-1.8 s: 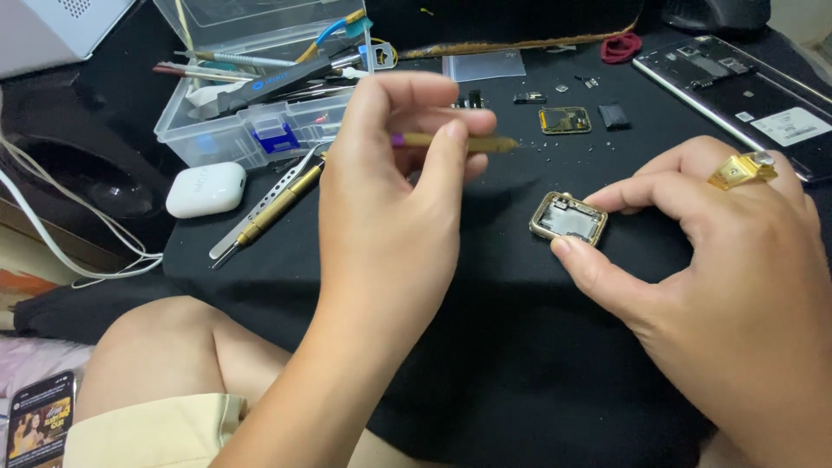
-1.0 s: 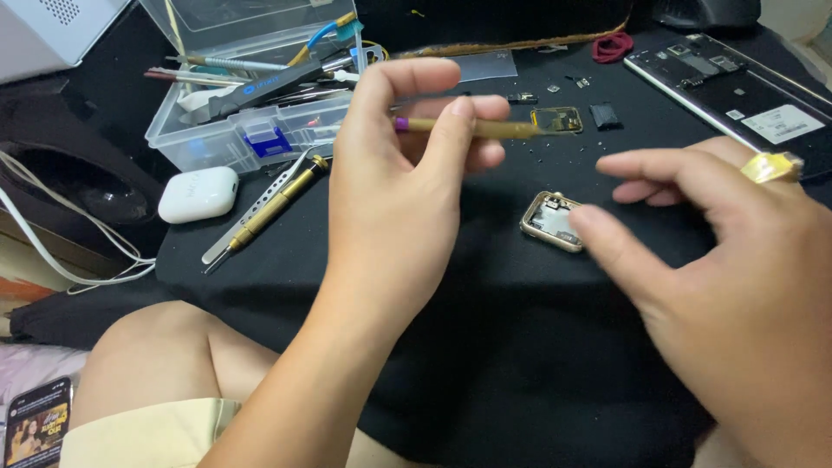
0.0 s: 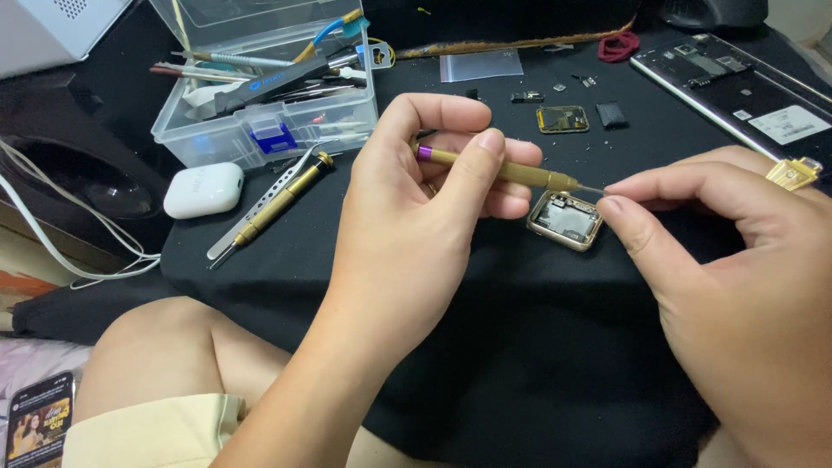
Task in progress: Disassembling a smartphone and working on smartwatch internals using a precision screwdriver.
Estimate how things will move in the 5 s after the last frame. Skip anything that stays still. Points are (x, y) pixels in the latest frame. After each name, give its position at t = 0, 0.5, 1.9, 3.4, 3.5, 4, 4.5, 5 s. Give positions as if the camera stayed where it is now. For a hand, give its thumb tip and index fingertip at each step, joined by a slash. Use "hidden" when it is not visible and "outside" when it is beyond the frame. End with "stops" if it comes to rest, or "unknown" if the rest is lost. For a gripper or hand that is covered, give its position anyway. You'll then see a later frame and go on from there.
gold precision screwdriver with purple band: (504, 170) (506, 173) (425, 184) (509, 194) (509, 194) (515, 193) (522, 201) (529, 201)
left hand: (492, 140)/(486, 116) (490, 142)/(484, 117) (416, 141)/(403, 136) (528, 160)/(510, 146) (529, 158)/(510, 144) (536, 162)/(518, 148) (552, 215)/(575, 137) (558, 214)/(574, 131)
right hand: (617, 212)/(628, 200) (612, 217)/(623, 195) (579, 250)/(618, 214) (578, 237)/(606, 213) (577, 240)/(609, 216) (576, 238)/(608, 217) (583, 239)/(605, 214) (589, 241)/(608, 217)

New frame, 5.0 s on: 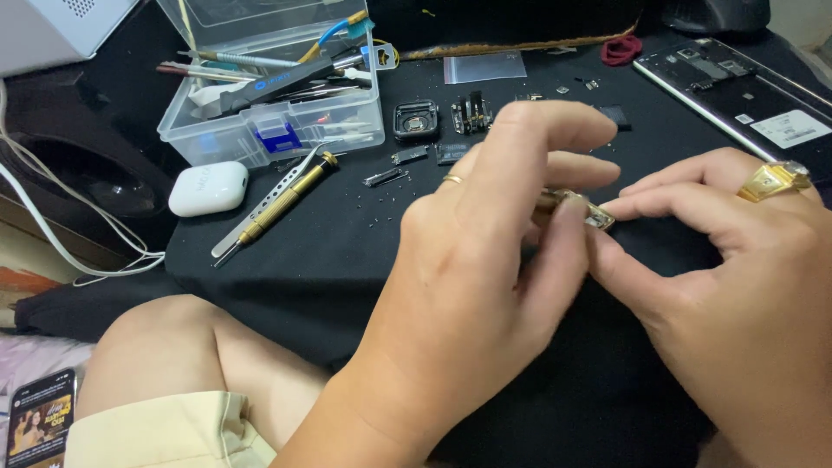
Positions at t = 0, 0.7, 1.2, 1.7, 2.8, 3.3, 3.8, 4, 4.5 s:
left hand: (571, 215)/(591, 132) (587, 213)/(599, 135) (584, 200)/(594, 166) (577, 210)/(601, 155) (561, 215)/(591, 138) (563, 221)/(599, 170) (575, 207)/(585, 155) (587, 201)/(570, 183) (592, 210)/(578, 190)
right hand: (597, 243)/(617, 219) (598, 239)/(621, 219) (594, 237)/(620, 220) (588, 237)/(621, 218) stops

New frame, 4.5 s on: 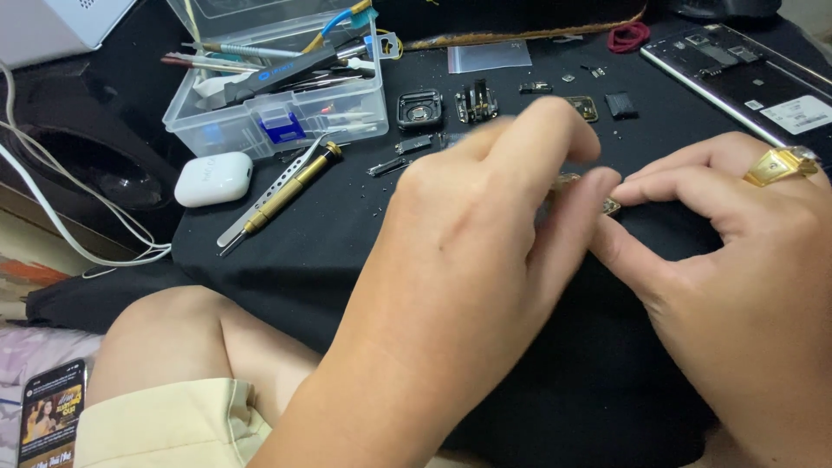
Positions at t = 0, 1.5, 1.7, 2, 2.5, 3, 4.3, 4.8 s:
gold precision screwdriver with purple band: (553, 186) (544, 187) (540, 182) (535, 180) (534, 180) (531, 182) (476, 161) (474, 159)
open gold smartwatch case: (607, 204) (599, 199) (603, 202) (599, 197) (599, 199) (605, 205) (579, 202) (581, 207)
left hand: (594, 189)/(580, 168) (561, 206)/(609, 147) (574, 194)/(593, 139) (574, 183)/(588, 139) (578, 185)/(576, 143) (596, 193)/(566, 145) (470, 144)/(473, 117) (463, 142)/(464, 112)
right hand: (589, 220)/(627, 206) (595, 226)/(625, 205) (591, 226)/(626, 210) (591, 221)/(628, 208) (584, 218)/(624, 207) (585, 220)/(628, 211) (587, 230)/(621, 206) (591, 237)/(629, 211)

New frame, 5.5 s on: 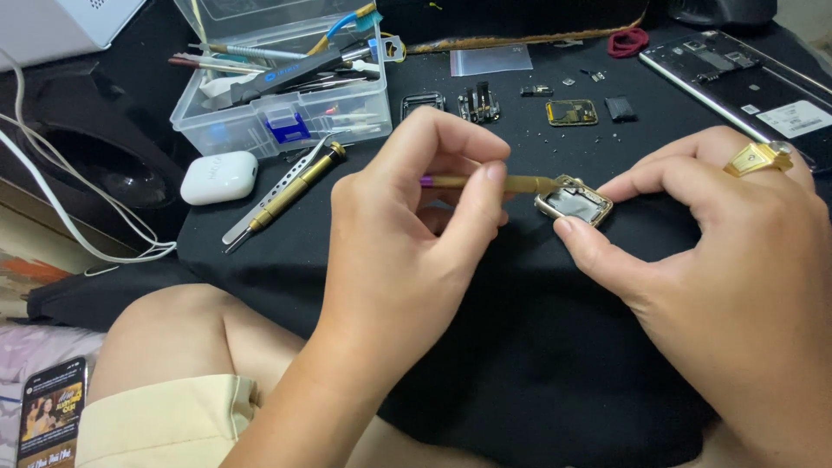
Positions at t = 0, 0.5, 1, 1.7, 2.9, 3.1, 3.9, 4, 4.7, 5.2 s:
gold precision screwdriver with purple band: (494, 183) (506, 192) (504, 193) (507, 195) (528, 191) (527, 191) (523, 194) (523, 193) (517, 190) (500, 173)
left hand: (499, 175)/(500, 163) (513, 189)/(515, 175) (513, 189)/(515, 175) (535, 194)/(536, 174) (528, 221)/(583, 141) (557, 203)/(565, 145) (548, 220)/(567, 133) (540, 214)/(581, 133) (531, 218)/(565, 111) (510, 175)/(508, 96)

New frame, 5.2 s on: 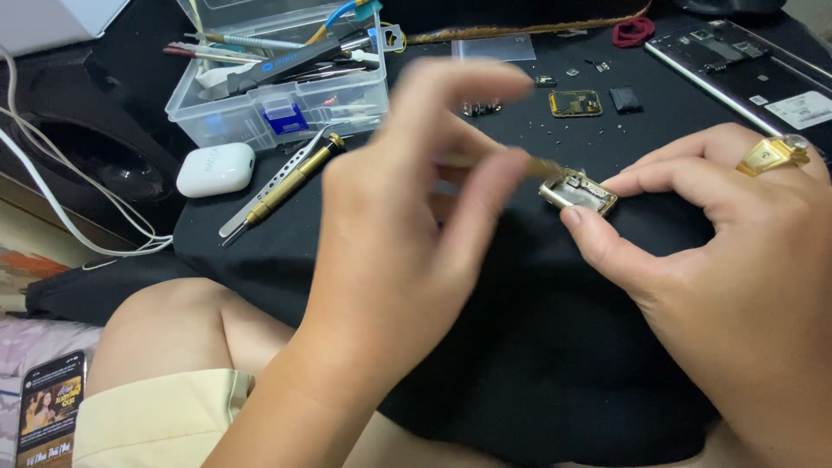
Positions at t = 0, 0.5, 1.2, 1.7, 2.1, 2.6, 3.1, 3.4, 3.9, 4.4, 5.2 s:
gold precision screwdriver with purple band: (501, 164) (459, 84) (473, 73) (442, 56) (472, 73) (486, 85) (508, 113) (518, 127) stops
left hand: (510, 166)/(509, 82) (451, 55)/outside (468, 39)/outside (463, 39)/outside (492, 60)/(441, 30) (501, 75)/(458, 37) (508, 111)/(467, 32) (513, 129)/(490, 46) stops
right hand: (581, 216)/(620, 204) (590, 218)/(629, 204) (590, 222)/(630, 206) (597, 216)/(631, 203) (598, 219)/(629, 204) (598, 221)/(630, 198) (627, 199)/(650, 165) (619, 199)/(634, 179) (624, 197)/(640, 187) stops

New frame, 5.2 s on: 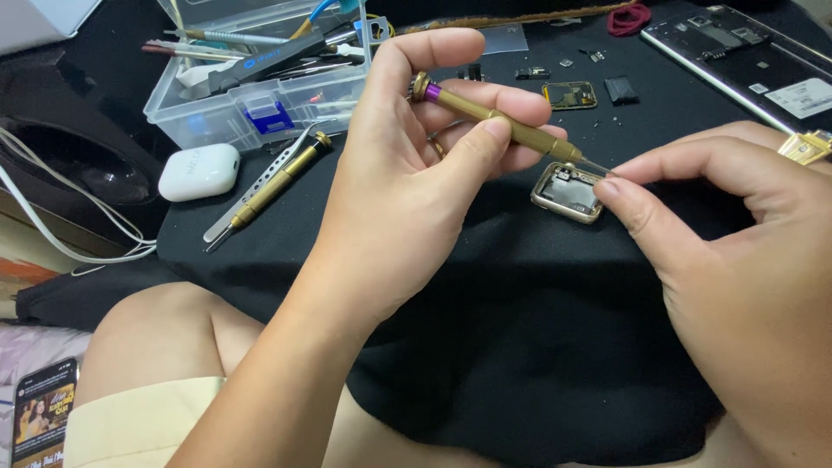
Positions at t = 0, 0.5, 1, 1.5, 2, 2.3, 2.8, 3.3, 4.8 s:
gold precision screwdriver with purple band: (504, 126) (502, 126) (470, 125) (506, 137) (515, 141) (515, 142) (516, 141) (512, 146) (533, 145)
open gold smartwatch case: (568, 192) (568, 192) (565, 179) (569, 179) (572, 181) (571, 181) (578, 182) (579, 182) (594, 182)
left hand: (500, 123)/(474, 42) (495, 123)/(470, 39) (493, 129)/(420, 48) (528, 142)/(496, 47) (539, 147)/(504, 58) (541, 150)/(507, 62) (558, 126)/(530, 78) (555, 139)/(533, 84) (537, 128)/(533, 42)
right hand: (616, 195)/(631, 182) (606, 201)/(631, 167) (574, 203)/(614, 182) (577, 200)/(605, 186) (572, 203)/(605, 189) (574, 203)/(606, 189) (574, 198)/(605, 185) (577, 203)/(606, 186) (594, 206)/(613, 189)

